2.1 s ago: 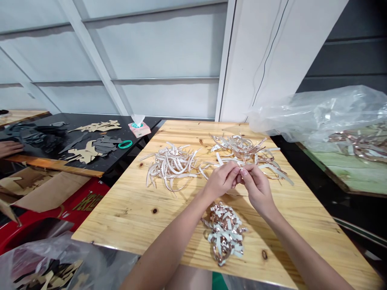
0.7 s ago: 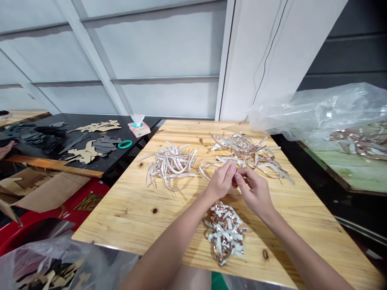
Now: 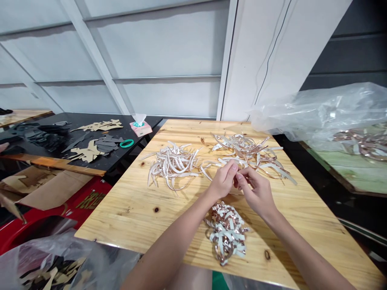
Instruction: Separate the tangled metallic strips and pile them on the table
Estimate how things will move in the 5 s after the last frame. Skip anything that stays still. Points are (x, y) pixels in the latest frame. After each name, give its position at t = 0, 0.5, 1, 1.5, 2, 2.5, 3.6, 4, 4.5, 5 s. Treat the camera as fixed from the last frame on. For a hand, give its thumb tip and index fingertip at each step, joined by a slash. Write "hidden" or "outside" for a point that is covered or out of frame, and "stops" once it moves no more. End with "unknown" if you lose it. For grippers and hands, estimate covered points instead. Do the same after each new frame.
right hand: (237, 177)/(236, 180) (237, 177)/(236, 181) (236, 178)/(236, 182) (236, 178)/(236, 183) (235, 178)/(236, 184) (236, 178)/(236, 184) (236, 180)/(236, 185) (235, 180)/(236, 185) (241, 174)/(242, 183) (245, 175)/(245, 182)

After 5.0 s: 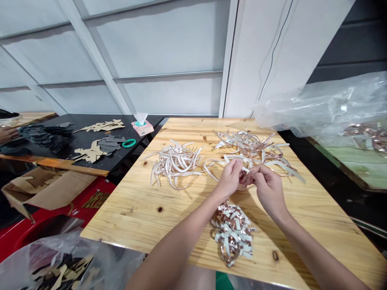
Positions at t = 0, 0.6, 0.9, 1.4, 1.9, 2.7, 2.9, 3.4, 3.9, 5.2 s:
white-backed metallic strip: (243, 168) (243, 165) (243, 163) (245, 165) (242, 167) (230, 160) (230, 160) (229, 161) (225, 166) (217, 171)
small metallic trim scrap: hidden hidden hidden hidden (263, 167) (227, 214) (227, 215) (227, 217) hidden hidden
left hand: (244, 160)/(242, 171) (243, 163)/(242, 173) (246, 165)/(243, 176) (251, 167)/(248, 178) (240, 159)/(241, 172) (217, 150)/(224, 164) (217, 149)/(224, 163) (214, 146)/(219, 163) unknown
right hand: (251, 174)/(250, 180) (244, 171)/(245, 182) (244, 173)/(247, 183) (250, 172)/(255, 182) (266, 164)/(268, 173) (223, 226)/(229, 212) (223, 231)/(227, 218) (247, 170)/(247, 175) (232, 178)/(231, 179) (238, 173)/(240, 179)

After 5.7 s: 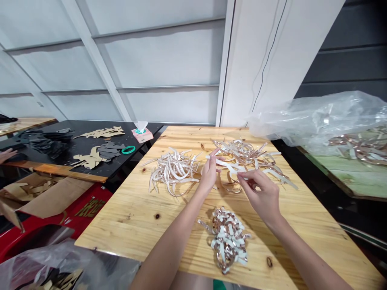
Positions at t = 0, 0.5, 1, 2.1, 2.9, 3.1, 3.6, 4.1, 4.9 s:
white-backed metallic strip: (225, 164) (207, 156) (187, 165) hidden hidden hidden hidden hidden hidden
white-backed metallic strip: hidden (233, 179) (234, 182) (234, 171) (229, 167) (224, 169) (238, 170) (240, 171) (224, 184)
left hand: (216, 155)/(223, 152) (211, 154)/(209, 150) (206, 151)/(208, 147) (231, 168)/(241, 165) (215, 154)/(225, 155) (211, 153)/(221, 162) (236, 165)/(223, 186) (241, 170)/(241, 186) (227, 162)/(227, 174)
right hand: (241, 178)/(239, 178) (236, 179)/(239, 162) (230, 189)/(229, 188) (241, 173)/(239, 179) (233, 179)/(231, 183) (229, 183)/(230, 190) (245, 174)/(255, 156) (246, 174)/(239, 175) (237, 181)/(238, 185)

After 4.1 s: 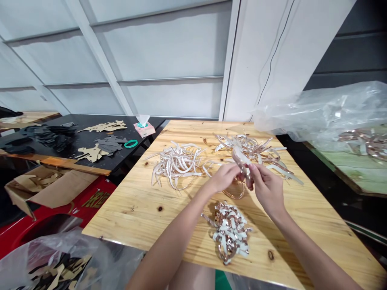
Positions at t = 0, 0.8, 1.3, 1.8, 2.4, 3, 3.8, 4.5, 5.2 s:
white-backed metallic strip: (243, 166) (227, 179) (243, 174) (242, 173) (246, 170) (239, 163) (243, 168) (241, 170) (240, 169)
long metallic trim scrap: hidden hidden hidden hidden hidden (265, 164) (256, 170) (262, 171) (268, 165)
left hand: (244, 165)/(244, 180) (230, 156)/(230, 168) (248, 168)/(245, 178) (246, 169)/(242, 179) (249, 164)/(246, 176) (233, 153)/(233, 167) (245, 164)/(246, 182) (251, 167)/(249, 177) (248, 165)/(246, 175)
right hand: (250, 168)/(242, 169) (240, 175)/(241, 180) (243, 177)/(240, 177) (241, 179)/(237, 180) (257, 169)/(259, 179) (277, 159)/(265, 172) (250, 169)/(251, 181) (254, 170)/(255, 182) (276, 160)/(280, 170)

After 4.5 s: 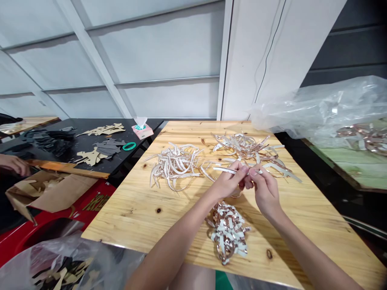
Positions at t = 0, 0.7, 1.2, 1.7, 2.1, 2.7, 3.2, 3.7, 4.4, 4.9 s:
white-backed metallic strip: (237, 170) (236, 169) (234, 165) (235, 169) (236, 167) (236, 166) (235, 164) (236, 167) (228, 161) (233, 163)
long metallic trim scrap: (258, 171) (264, 164) (266, 166) (248, 169) (251, 168) (259, 167) (249, 166) (249, 169) (255, 161) (251, 167)
left hand: (247, 167)/(245, 176) (244, 165)/(243, 175) (236, 161)/(238, 172) (238, 164)/(239, 175) (240, 164)/(247, 180) (236, 161)/(240, 171) (235, 163)/(239, 171) (241, 167)/(242, 177) (225, 155)/(231, 168) (238, 163)/(238, 173)
right hand: (250, 169)/(251, 182) (272, 159)/(276, 169) (260, 163)/(257, 161) (242, 168)/(242, 174) (245, 169)/(245, 178) (259, 165)/(266, 172) (243, 165)/(244, 171) (244, 169)/(247, 180) (260, 162)/(254, 167) (241, 168)/(239, 178)

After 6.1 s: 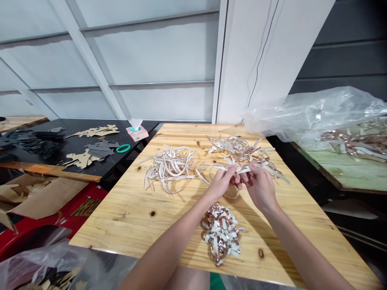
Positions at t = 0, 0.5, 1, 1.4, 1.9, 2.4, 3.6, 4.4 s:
white-backed metallic strip: (226, 168) (208, 163) (178, 158) (175, 170) (175, 170) (175, 170) hidden hidden
white-backed metallic strip: hidden (228, 179) (228, 179) (228, 179) (228, 180) (223, 172) (226, 177) (226, 171)
long metallic trim scrap: (247, 169) (281, 162) (217, 217) (214, 222) (216, 226) (216, 225) hidden hidden
left hand: (235, 165)/(235, 180) (226, 161)/(228, 175) (186, 145)/(189, 151) (213, 156)/(219, 157) (231, 184)/(230, 182) (226, 168)/(227, 170) (230, 166)/(226, 176) (226, 161)/(224, 172)
right hand: (249, 164)/(252, 176) (273, 162)/(278, 173) (218, 218)/(215, 219) (220, 228)/(209, 232) (213, 234)/(205, 240) (236, 173)/(240, 163) (233, 172)/(229, 169) (227, 177)/(220, 172)

